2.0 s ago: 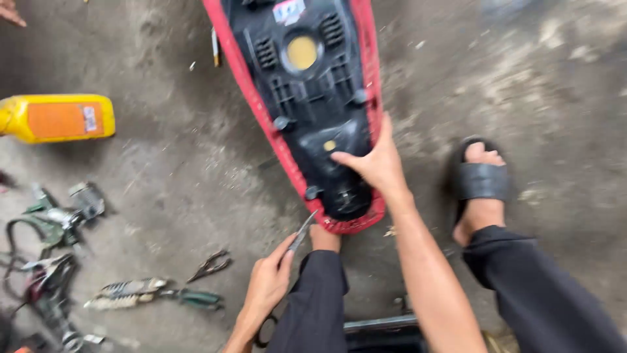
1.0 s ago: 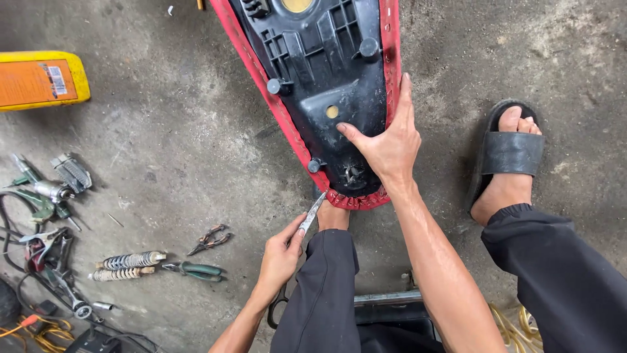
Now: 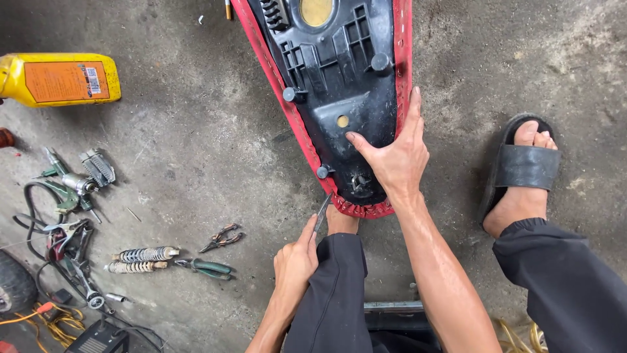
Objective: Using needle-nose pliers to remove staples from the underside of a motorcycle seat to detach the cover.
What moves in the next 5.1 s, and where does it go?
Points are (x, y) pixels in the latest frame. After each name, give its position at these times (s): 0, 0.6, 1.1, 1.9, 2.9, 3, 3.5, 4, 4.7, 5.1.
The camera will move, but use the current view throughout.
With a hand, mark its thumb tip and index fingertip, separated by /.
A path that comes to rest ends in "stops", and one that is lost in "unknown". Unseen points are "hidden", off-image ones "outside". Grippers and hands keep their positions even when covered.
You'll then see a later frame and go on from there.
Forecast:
red motorcycle seat with black base: (327, 71) (326, 71) (328, 67) (330, 79) (334, 82) (336, 77) (359, 65) (420, 68) (413, 80) (403, 71)
metal scissors: (315, 231) (312, 236) (314, 233) (317, 222) (315, 217) (308, 221) (307, 241) (311, 235) (317, 229) (315, 206)
left hand: (312, 239)/(313, 217) (309, 241)/(313, 223) (311, 236)/(314, 218) (317, 228)/(319, 209) (313, 227)/(312, 206) (306, 217)/(312, 205) (303, 243)/(310, 223) (305, 243)/(313, 222) (312, 236)/(318, 214) (310, 213)/(316, 192)
right hand: (349, 135)/(420, 91) (348, 138)/(418, 90) (350, 135)/(419, 87) (347, 136)/(417, 87) (352, 134)/(417, 90) (357, 133)/(421, 91) (387, 154)/(451, 120) (414, 171)/(459, 152) (421, 142)/(439, 125) (411, 144)/(440, 128)

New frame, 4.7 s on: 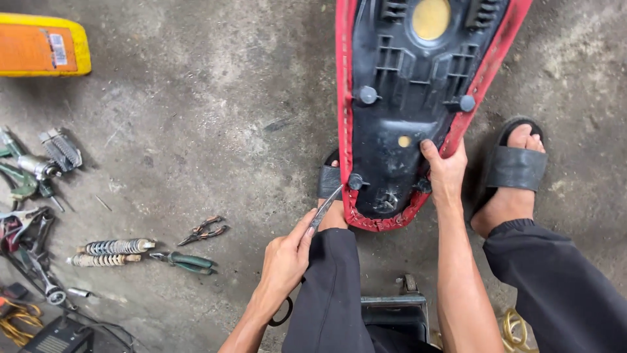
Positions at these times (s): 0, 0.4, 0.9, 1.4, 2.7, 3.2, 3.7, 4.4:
red motorcycle seat with black base: (419, 76) (410, 66) (411, 50) (408, 54) (410, 45) (412, 49) (410, 40) (409, 36)
metal scissors: (313, 226) (312, 202) (319, 196) (318, 186) (307, 199) (311, 198) (313, 194) (318, 185)
left hand: (308, 233)/(314, 210) (308, 209)/(313, 187) (312, 211)/(317, 185) (307, 212)/(313, 184) (300, 208)/(307, 186) (309, 195)/(319, 185) (311, 196)/(317, 180) (315, 193)/(317, 172)
right hand: (424, 141)/(440, 124) (415, 142)/(443, 127) (414, 137)/(452, 122) (410, 138)/(452, 121) (414, 132)/(457, 112) (411, 137)/(460, 113) (415, 131)/(466, 109) (415, 131)/(471, 112)

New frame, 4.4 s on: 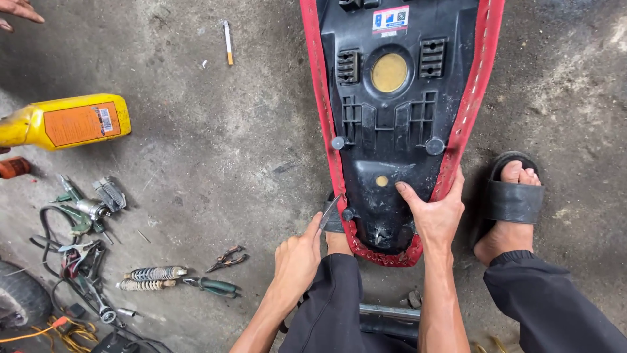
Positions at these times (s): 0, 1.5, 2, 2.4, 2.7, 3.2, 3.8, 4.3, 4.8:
red motorcycle seat with black base: (389, 98) (386, 88) (382, 204) (403, 141) (419, 94) (414, 116) (408, 121) (408, 120) (412, 118)
metal scissors: (320, 226) (321, 223) (316, 228) (312, 232) (309, 235) (336, 243) (335, 240) (339, 234) (333, 235)
right hand: (400, 183)/(454, 160) (397, 183)/(451, 159) (421, 170)/(456, 136) unknown

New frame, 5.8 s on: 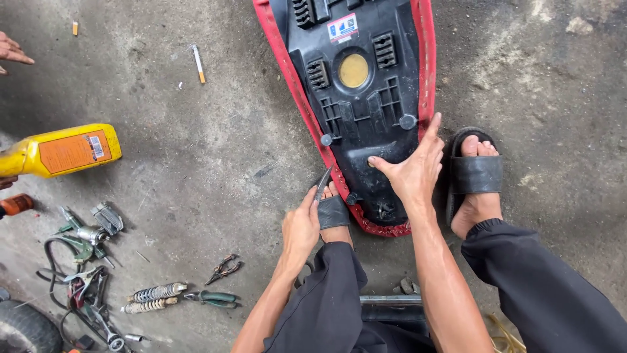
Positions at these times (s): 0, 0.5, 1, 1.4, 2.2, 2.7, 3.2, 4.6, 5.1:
metal scissors: (317, 198) (315, 201) (317, 203) (314, 204) (321, 196) (315, 199) (315, 204) (308, 190) (316, 183)

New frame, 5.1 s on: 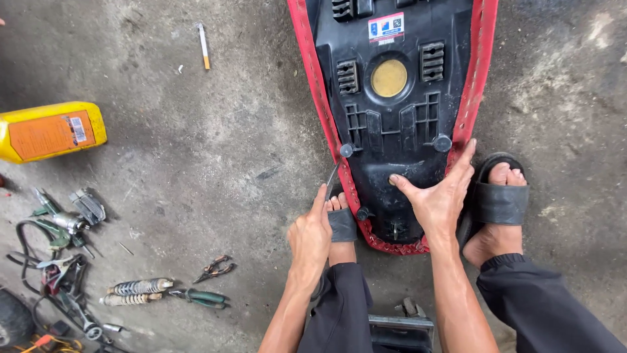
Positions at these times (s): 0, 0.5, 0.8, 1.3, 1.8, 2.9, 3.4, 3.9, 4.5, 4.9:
red motorcycle seat with black base: (390, 100) (392, 91) (396, 122) (408, 134) (400, 129) (402, 129) (405, 97) (338, 190) (411, 115) (414, 120)
metal scissors: (327, 192) (314, 200) (324, 213) (333, 217) (328, 209) (329, 216) (323, 188) (329, 195) (338, 206) (326, 208)
left hand: (323, 205)/(325, 187) (312, 202)/(316, 185) (318, 223)/(324, 200) (326, 231)/(331, 210) (322, 220)/(328, 201) (325, 228)/(330, 206) (314, 199)/(312, 187) (328, 203)/(336, 194) (335, 219)/(339, 199) (321, 213)/(326, 198)
right hand: (392, 177)/(479, 139) (393, 178)/(481, 135) (400, 216)/(485, 175) (375, 203)/(417, 146) (365, 199)/(380, 154) (364, 198)/(383, 158) (361, 194)/(384, 151) (469, 244)/(510, 213) (374, 194)/(400, 151) (376, 190)/(402, 149)

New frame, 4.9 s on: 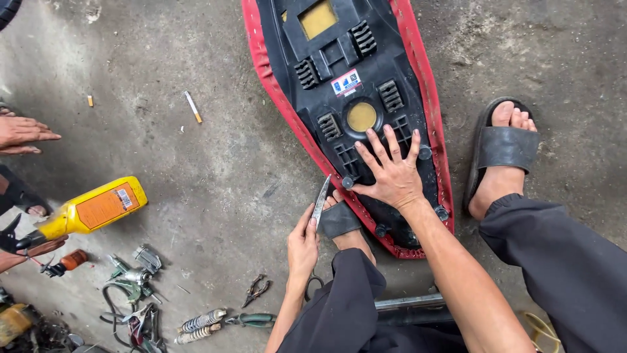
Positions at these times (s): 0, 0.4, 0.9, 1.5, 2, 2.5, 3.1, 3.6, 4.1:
metal scissors: (316, 214) (317, 201) (315, 211) (325, 209) (308, 204) (316, 199) (312, 196) (318, 192) (316, 201)
left hand: (313, 219)/(315, 206) (319, 208)/(318, 195) (313, 218)/(314, 202) (320, 207)/(324, 196) (309, 212)/(309, 194) (314, 208)/(313, 190) (313, 200)/(314, 184) (318, 208)/(313, 188) (317, 213)/(312, 194)

